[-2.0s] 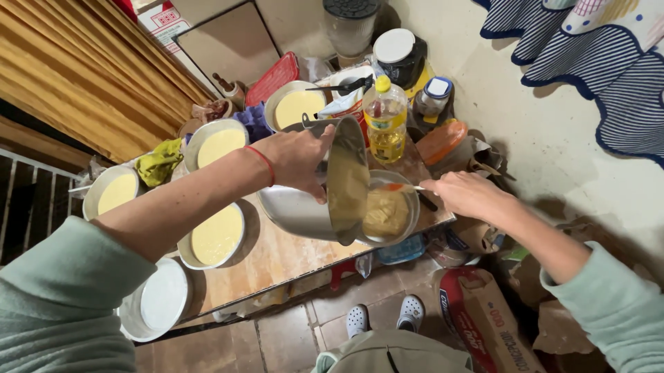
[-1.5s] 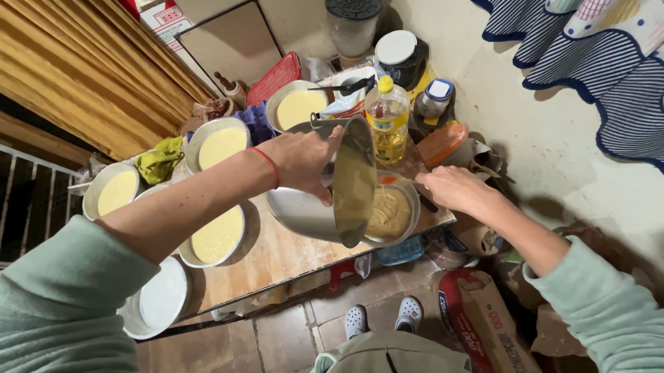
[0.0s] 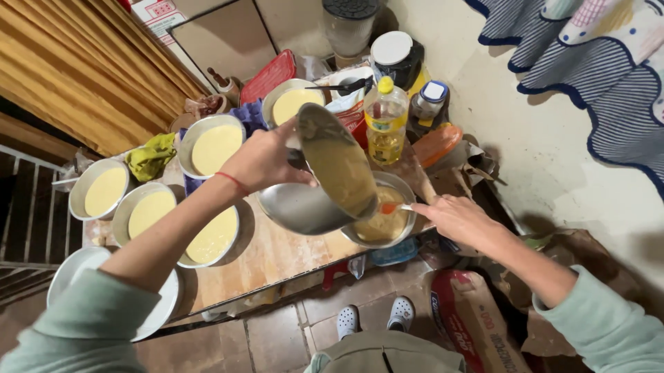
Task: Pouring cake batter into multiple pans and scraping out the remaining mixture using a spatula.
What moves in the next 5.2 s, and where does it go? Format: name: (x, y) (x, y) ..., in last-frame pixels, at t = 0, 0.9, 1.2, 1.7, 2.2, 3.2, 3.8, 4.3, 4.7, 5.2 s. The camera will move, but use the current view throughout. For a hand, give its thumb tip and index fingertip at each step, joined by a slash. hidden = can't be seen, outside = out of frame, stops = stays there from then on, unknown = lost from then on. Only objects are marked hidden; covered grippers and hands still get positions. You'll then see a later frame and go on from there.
large steel mixing bowl: (320, 181) (279, 211) (286, 207) (277, 210) stops
orange spatula with white handle: (400, 207) (432, 200) (434, 197) (376, 183) (299, 222) (306, 223) stops
round metal cake pan: (382, 212) (382, 212) (382, 212) (382, 212) (382, 212) (388, 210) (434, 210) (492, 247) (552, 276) outside
left hand: (310, 189)/(299, 111) (210, 245)/(223, 218) (215, 247)/(230, 223) (222, 252)/(232, 228) (226, 232)/(213, 220) (355, 219)/(351, 194) (377, 213)/(369, 200) (414, 208)/(423, 198) (550, 246)/(554, 205) outside
right hand: (440, 217)/(412, 204) (463, 222)/(452, 208) (461, 218)/(452, 207) (404, 203)/(393, 181) (313, 221)/(303, 218) (419, 217)/(425, 202) (477, 207)/(482, 188) (552, 261)/(563, 247) (614, 323)/(610, 301) outside

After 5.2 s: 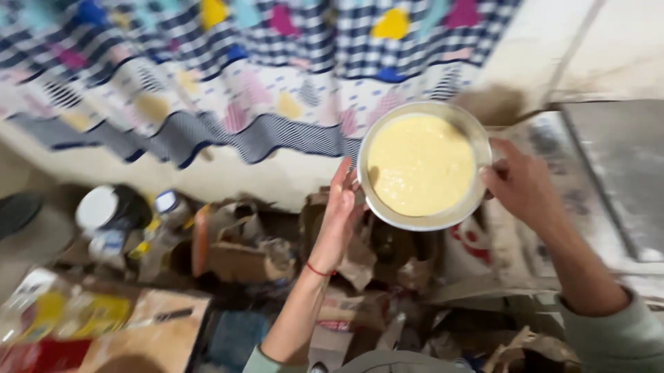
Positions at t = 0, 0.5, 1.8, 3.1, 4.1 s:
round metal cake pan: (424, 166) (640, 159) (658, 178) hidden hidden
left hand: (348, 193)/(346, 160) (591, 113)/(580, 102) (587, 86)/(579, 84) (78, 353)/(97, 294) outside
right hand: (486, 170)/(492, 140) outside outside (147, 296)/(120, 267) outside

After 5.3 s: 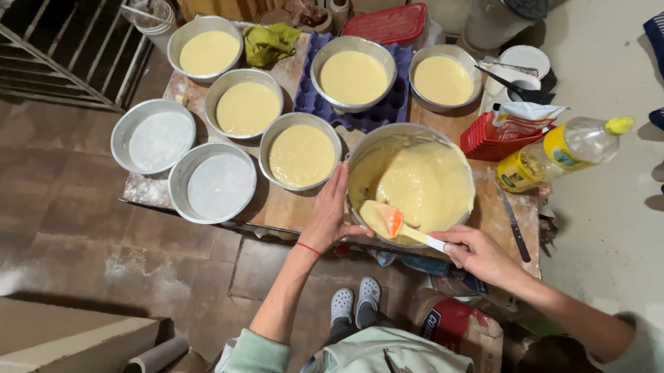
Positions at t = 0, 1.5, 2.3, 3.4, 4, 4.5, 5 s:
orange spatula with white handle: (408, 231) (518, 226) outside outside outside outside outside
left hand: (371, 238)/(342, 164) (409, 177)/(411, 151) outside outside outside unknown
right hand: (446, 247)/(429, 237) (527, 264)/(519, 239) outside outside outside outside outside

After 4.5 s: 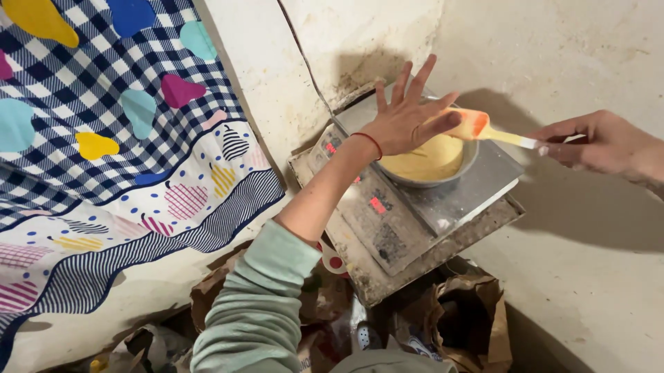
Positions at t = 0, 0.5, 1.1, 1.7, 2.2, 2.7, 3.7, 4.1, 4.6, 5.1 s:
orange spatula with white handle: (498, 135) (492, 125) (505, 113) (446, 129) (442, 147) (468, 151) (487, 142) (491, 134) (491, 136) (468, 134)
round metal cake pan: (426, 143) (426, 143) (426, 143) (426, 143) (426, 143) (426, 143) (426, 143) (426, 143) (422, 142) (403, 152)
left hand: (457, 123)/(453, 96) (454, 134)/(462, 94) (422, 169)/(432, 118) (388, 150)/(392, 108) (387, 146)/(390, 106) (378, 138)/(381, 99) (383, 122)/(396, 88) (378, 118)/(361, 85) (371, 132)/(349, 91) (352, 140)/(331, 95)
right hand: (542, 153)/(534, 144) (533, 148)/(523, 136) (547, 145)/(534, 130) (495, 142)/(471, 125) (486, 158)/(471, 146) (503, 163)/(487, 163) (508, 157)/(490, 174) (515, 147)/(496, 167) (504, 155)/(487, 173) (481, 142)/(468, 175)

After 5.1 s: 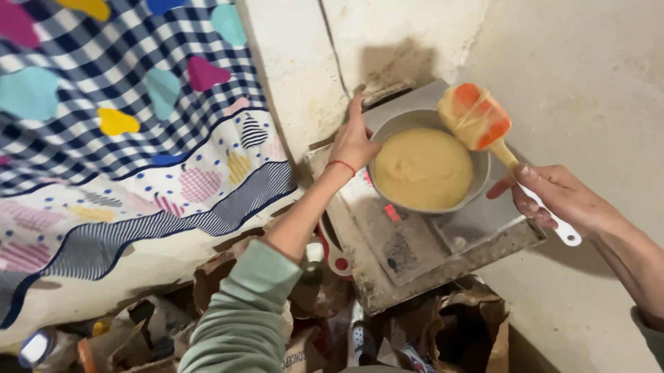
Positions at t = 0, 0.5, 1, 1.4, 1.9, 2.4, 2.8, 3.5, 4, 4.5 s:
orange spatula with white handle: (502, 152) (297, 212) outside outside outside outside outside outside outside outside
round metal cake pan: (427, 162) (216, 282) outside outside outside outside outside stops
left hand: (375, 143)/(359, 94) (158, 268)/(95, 224) outside unknown
right hand: (516, 164)/(495, 196) (320, 218)/(335, 247) outside outside outside outside outside outside outside outside

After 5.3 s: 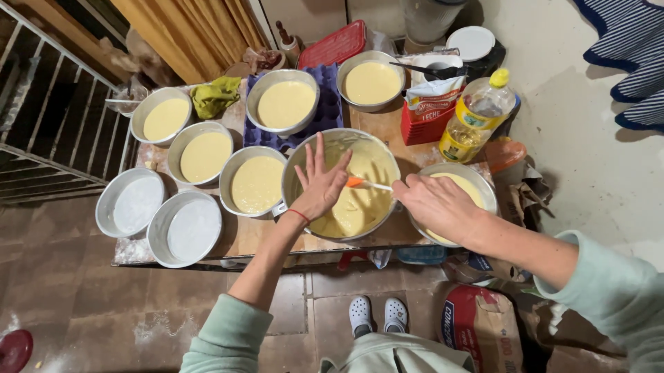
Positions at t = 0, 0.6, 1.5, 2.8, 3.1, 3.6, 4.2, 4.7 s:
orange spatula with white handle: (373, 185) (379, 178) (380, 166) (389, 153) (374, 193) (377, 178) (380, 174) (371, 165)
left hand: (345, 175)/(350, 151) (348, 181)/(356, 171) (332, 146)/(347, 146) (316, 157)/(339, 159) (320, 155)/(328, 145) (346, 187)/(343, 160) (340, 160)/(342, 155) (329, 151)/(316, 136)
right hand: (413, 200)/(407, 191) (403, 191)/(414, 187) (403, 180)/(398, 183) (411, 161)/(409, 164) (412, 203)/(412, 201) (410, 193)/(410, 190) (415, 189)/(410, 181) (401, 182)/(398, 173)

